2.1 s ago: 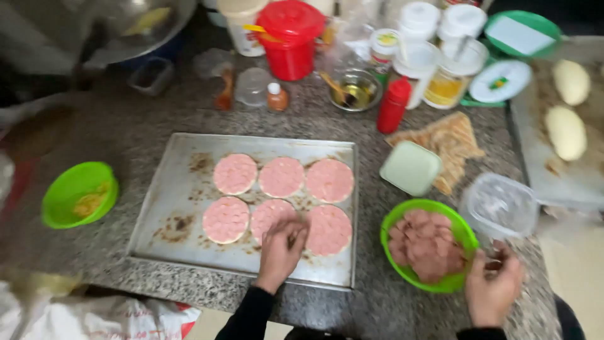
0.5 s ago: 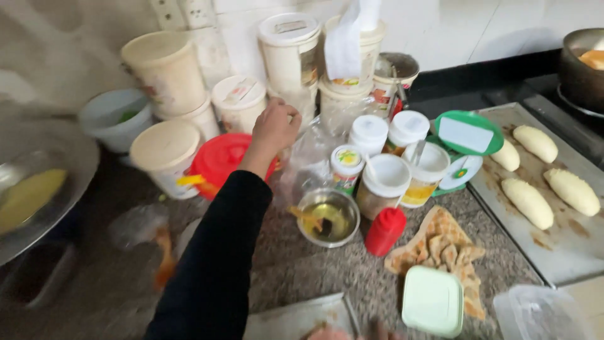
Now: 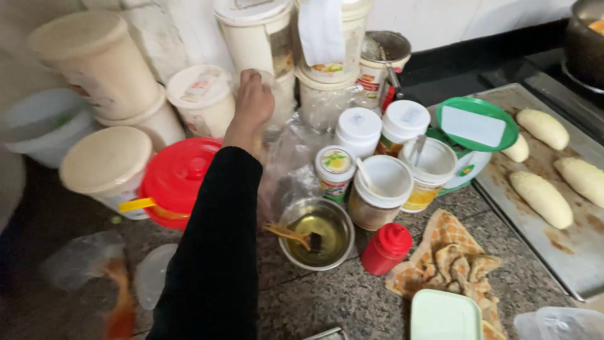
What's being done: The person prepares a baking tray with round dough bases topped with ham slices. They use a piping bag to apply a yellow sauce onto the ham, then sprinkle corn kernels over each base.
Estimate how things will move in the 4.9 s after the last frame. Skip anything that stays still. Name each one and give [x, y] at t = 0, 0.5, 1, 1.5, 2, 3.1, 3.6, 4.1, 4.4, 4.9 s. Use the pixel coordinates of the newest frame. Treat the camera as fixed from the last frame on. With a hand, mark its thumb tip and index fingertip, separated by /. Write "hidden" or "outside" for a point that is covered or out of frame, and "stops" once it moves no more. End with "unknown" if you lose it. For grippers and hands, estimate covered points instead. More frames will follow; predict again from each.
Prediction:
clear piping bag of yellow sauce: [271, 99] [240, 73] outside outside outside outside outside outside outside outside
left hand: [264, 84]/[260, 77] outside unknown

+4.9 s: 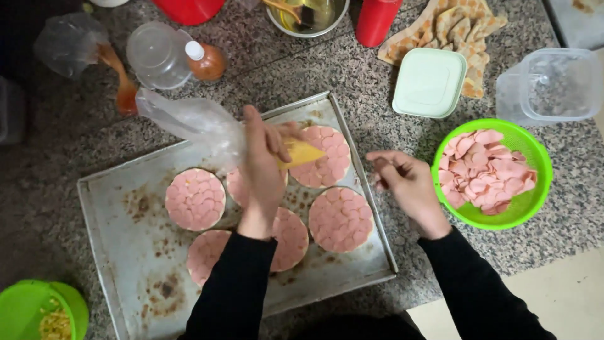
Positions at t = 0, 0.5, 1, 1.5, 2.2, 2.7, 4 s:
clear piping bag of yellow sauce: [245, 142] [288, 126] [282, 146] [246, 142] [207, 148] [200, 156] [159, 196]
left hand: [246, 116]/[273, 159] [306, 111]/[326, 151] [309, 135]/[312, 161] [261, 119]/[282, 155] [216, 123]/[247, 157] [215, 134]/[239, 173] [184, 178]/[199, 199]
right hand: [380, 168]/[366, 159] [375, 155]/[364, 152] [367, 155]/[358, 155] [358, 152]/[349, 151] [346, 159]/[337, 161] [318, 165]/[311, 165] [294, 169]/[287, 172]

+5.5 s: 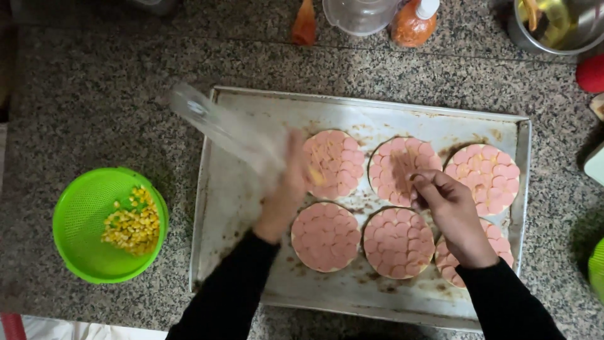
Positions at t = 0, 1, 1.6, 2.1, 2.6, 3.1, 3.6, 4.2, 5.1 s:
clear piping bag of yellow sauce: [260, 149] [220, 197] [244, 203] [233, 222] [244, 256] [212, 263] [344, 213] [361, 234] [326, 248]
left hand: [283, 128]/[300, 168] [247, 166]/[277, 205] [281, 190]/[302, 228] [269, 205]/[286, 250] [232, 223]/[262, 248] [228, 235]/[261, 258] [379, 199]/[389, 214] [381, 234]/[379, 252] [369, 240]/[374, 244]
right hand: [419, 180]/[410, 187] [420, 199]/[410, 201] [409, 223]/[400, 224] [398, 232]/[389, 226] [393, 232]/[385, 228] [419, 239]/[410, 235] [478, 252]/[466, 250] [480, 252]/[466, 250] [466, 245]/[454, 243]

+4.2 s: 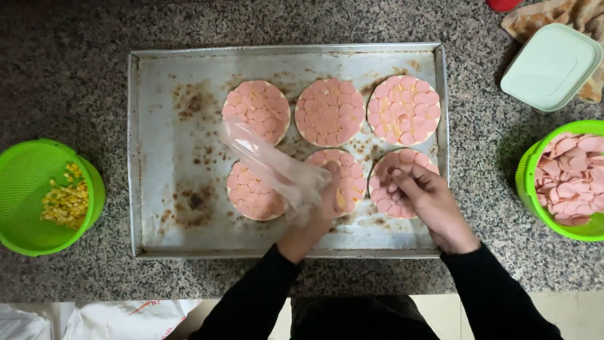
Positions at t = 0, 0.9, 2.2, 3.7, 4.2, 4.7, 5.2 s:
clear piping bag of yellow sauce: [294, 179] [249, 188] [356, 109] [306, 151] [287, 153] [266, 156] [265, 77]
left hand: [313, 176]/[315, 195] [289, 175]/[298, 181] [417, 100]/[415, 152] [344, 131]/[365, 172] [217, 121]/[258, 150] [203, 121]/[250, 169] [266, 80]/[257, 94]
right hand: [395, 170]/[385, 173] [382, 167]/[375, 169] [483, 183]/[468, 182] [460, 176]/[445, 179] [422, 171]/[414, 160] [368, 164]/[359, 171] [339, 151]/[324, 167]

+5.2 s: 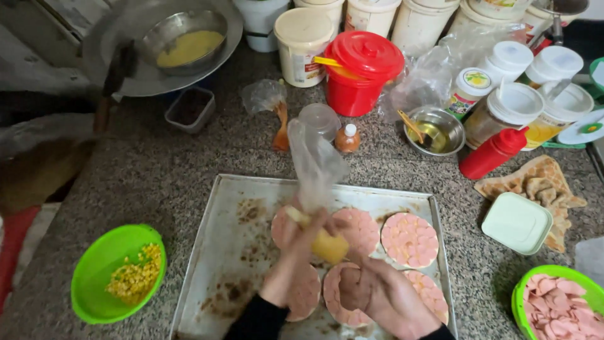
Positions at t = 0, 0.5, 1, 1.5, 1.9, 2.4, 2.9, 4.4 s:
clear piping bag of yellow sauce: [314, 203] [244, 109] [262, 101] stops
green colander of corn kernels: [119, 274] [119, 274] [119, 274] [123, 269] [127, 257] [358, 255] [492, 315] [525, 326]
green colander of ham slices: [563, 307] [563, 307] [563, 307] [563, 307] [563, 307] [562, 311] outside outside
left hand: [321, 207]/[312, 213] [257, 119]/[259, 129] [198, 162]/[180, 147] [107, 307]/[76, 325] [107, 307]/[112, 309] [333, 293]/[326, 280] [463, 329]/[451, 307] [479, 298]/[479, 273]
right hand: [363, 259]/[351, 270] [434, 253]/[410, 245] [405, 249]/[388, 246] [361, 261]/[349, 263] [475, 309]/[475, 311] outside outside [474, 313]/[479, 318]

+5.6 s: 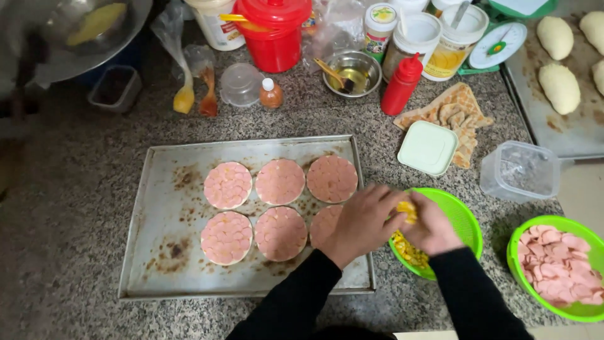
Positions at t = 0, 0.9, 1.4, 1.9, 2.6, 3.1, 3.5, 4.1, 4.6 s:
handful of corn kernels: [407, 211] [337, 180] [337, 173] [335, 176] [334, 176] [333, 177] [335, 175] [283, 180] [285, 178]
left hand: [400, 209]/[402, 190] [337, 177]/[342, 171] [331, 168]/[336, 167] [320, 177]/[325, 177] [319, 178]/[326, 177] [321, 177]/[328, 173] [333, 180]/[334, 166] [280, 180]/[284, 175] [275, 176]/[279, 175]
right hand: [406, 190]/[399, 196] [341, 175]/[342, 174] [339, 168]/[339, 168] [345, 177]/[341, 175] [349, 174]/[349, 174] [344, 169]/[341, 175] [336, 161]/[330, 164] [285, 181]/[282, 178] [294, 173]/[288, 170]

